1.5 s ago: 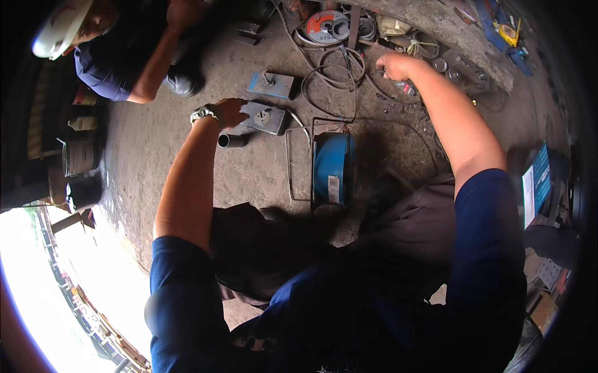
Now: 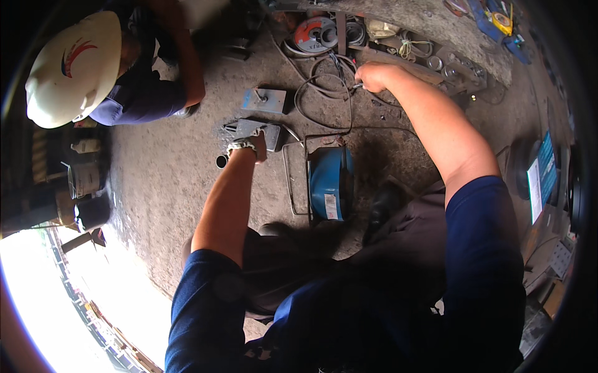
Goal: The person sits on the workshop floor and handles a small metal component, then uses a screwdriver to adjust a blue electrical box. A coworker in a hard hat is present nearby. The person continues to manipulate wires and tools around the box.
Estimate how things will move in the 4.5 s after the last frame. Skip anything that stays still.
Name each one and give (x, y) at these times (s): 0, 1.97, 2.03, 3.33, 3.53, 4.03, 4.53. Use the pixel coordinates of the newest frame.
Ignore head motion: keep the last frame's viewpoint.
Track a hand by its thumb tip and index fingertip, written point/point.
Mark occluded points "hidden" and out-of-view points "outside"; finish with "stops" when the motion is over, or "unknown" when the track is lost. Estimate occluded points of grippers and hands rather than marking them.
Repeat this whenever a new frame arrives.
black-handled screwdriver: (359, 86) (364, 86) (359, 87) (352, 86) (354, 86) (354, 84) (369, 100)
left hand: (259, 151)/(262, 128) (291, 151)/(280, 131) (288, 154)/(278, 134) (286, 156)/(268, 140) (288, 156)/(269, 139) (288, 151)/(267, 141) (285, 123)/(251, 151)
right hand: (367, 88)/(361, 83) (371, 90)/(363, 85) (368, 90)/(359, 86) (359, 89)/(352, 85) (360, 90)/(354, 85) (361, 89)/(354, 84) (372, 104)/(366, 99)

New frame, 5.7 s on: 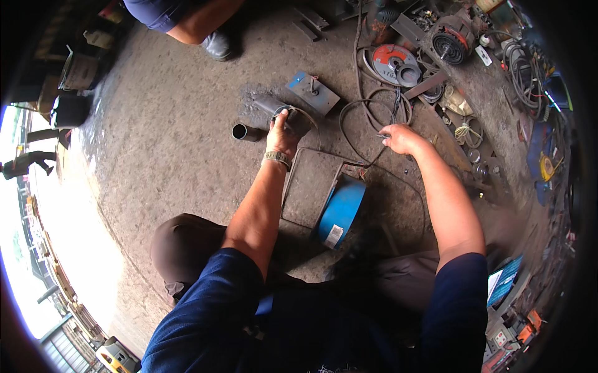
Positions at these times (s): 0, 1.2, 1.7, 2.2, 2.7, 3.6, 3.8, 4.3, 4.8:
grey metal socket box with white wires: (282, 111) (288, 126) (290, 124) (289, 123) (287, 124) (290, 121) (290, 123) (290, 120) (285, 113)
black-handled screwdriver: (383, 136) (311, 136) (315, 143) (312, 148) (309, 147) (305, 149) (326, 135) (359, 142) (375, 147)
left hand: (286, 112)/(286, 112) (280, 140)/(297, 129) (275, 135)/(295, 125) (276, 133)/(293, 124) (273, 134)/(291, 124) (278, 128)/(296, 120) (274, 128)/(294, 120) (280, 118)/(297, 115) (289, 109)/(303, 108)
right hand: (384, 143)/(382, 134) (319, 143)/(312, 133) (331, 147)/(314, 133) (326, 151)/(305, 135) (322, 151)/(306, 129) (314, 160)/(299, 145) (333, 145)/(321, 135) (371, 149)/(362, 146) (386, 154)/(374, 149)

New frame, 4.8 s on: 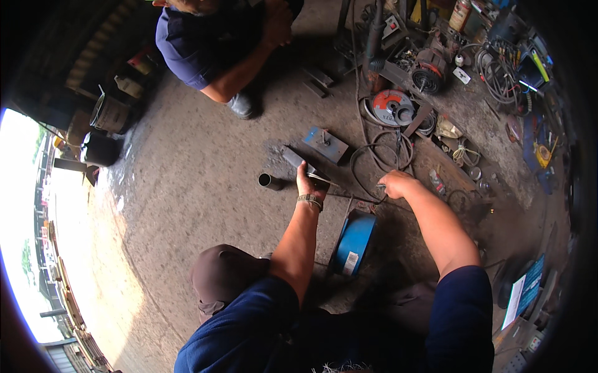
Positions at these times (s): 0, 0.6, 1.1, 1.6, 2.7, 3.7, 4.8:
black-handled screwdriver: (381, 185) (391, 183) (394, 185) (390, 187) (384, 184) (407, 153) (397, 140)
left hand: (304, 160)/(316, 159) (317, 170)/(298, 191) (325, 165)/(301, 185) (324, 169)/(293, 183) (325, 169)/(291, 182) (288, 189)/(284, 177) (314, 193)/(329, 152)
right hand: (392, 189)/(381, 187) (401, 186)/(391, 181) (403, 188)/(394, 183) (398, 190)/(390, 185) (393, 188)/(387, 184) (414, 160)/(410, 150) (406, 146)/(399, 139)

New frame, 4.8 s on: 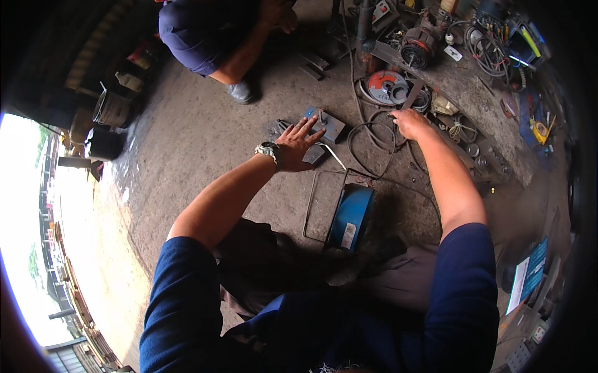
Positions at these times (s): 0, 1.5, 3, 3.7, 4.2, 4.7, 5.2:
metal socket box with blue stripe: (327, 124) (327, 124) (320, 125) (338, 114) (342, 110) (338, 118) (326, 130)
black-handled screwdriver: (392, 116) (394, 128) (279, 167) (291, 165) (287, 165) (288, 162) (284, 156)
left hand: (312, 167)/(324, 127) (299, 172)/(302, 152) (282, 173)/(283, 175) (292, 171)/(291, 174) (287, 171)/(287, 174) (287, 168)/(288, 170) (288, 165)/(288, 165)
right hand: (401, 121)/(394, 115) (399, 137)/(395, 127) (330, 145)/(331, 118) (343, 105)/(343, 115) (354, 99)/(348, 110) (343, 113)/(344, 121) (333, 145)/(337, 120)

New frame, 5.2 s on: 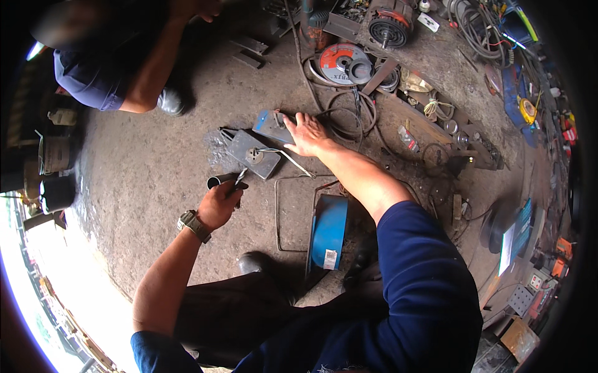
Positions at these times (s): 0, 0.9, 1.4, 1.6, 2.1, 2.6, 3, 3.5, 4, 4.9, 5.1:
black-handled screwdriver: (235, 183) (240, 184) (231, 183) (237, 182) (301, 141) (276, 153) (274, 166) (254, 192) (276, 177) (270, 174) (270, 173)
left hand: (242, 193)/(242, 191) (244, 193)/(246, 184) (236, 193)/(237, 188) (241, 192)/(241, 187) (301, 151)/(297, 144) (281, 164)/(275, 155) (273, 164)/(268, 161) (246, 193)/(254, 188) (265, 179)/(269, 175) (254, 175)/(259, 171) (251, 172)/(259, 168)
right hand: (289, 145)/(287, 115) (302, 157)/(307, 122) (293, 152)/(302, 127) (292, 153)/(297, 126) unknown

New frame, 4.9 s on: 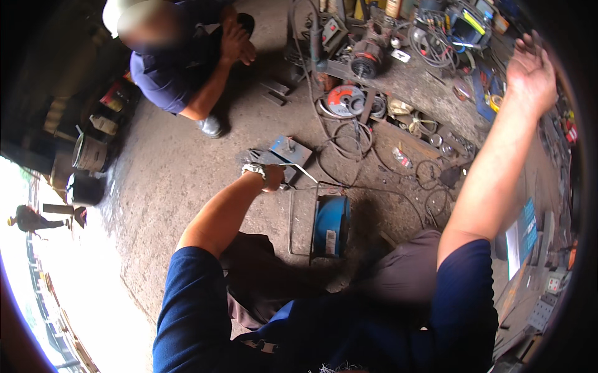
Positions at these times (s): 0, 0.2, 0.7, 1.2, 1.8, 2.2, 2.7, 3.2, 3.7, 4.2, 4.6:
black-handled screwdriver: (285, 186) (285, 186) hidden hidden (270, 168) (287, 167) (281, 165) (285, 164) (283, 167) (291, 166) (294, 164)
left hand: (272, 184)/(277, 183) (270, 183)/(276, 183) (296, 168)/(297, 167) (292, 174)/(295, 172) (256, 174)/(257, 172) (275, 172)/(276, 171) (276, 176)/(272, 167) (273, 164)/(274, 165) (270, 168)/(270, 166) (291, 167)/(290, 164) (298, 159)/(297, 157)

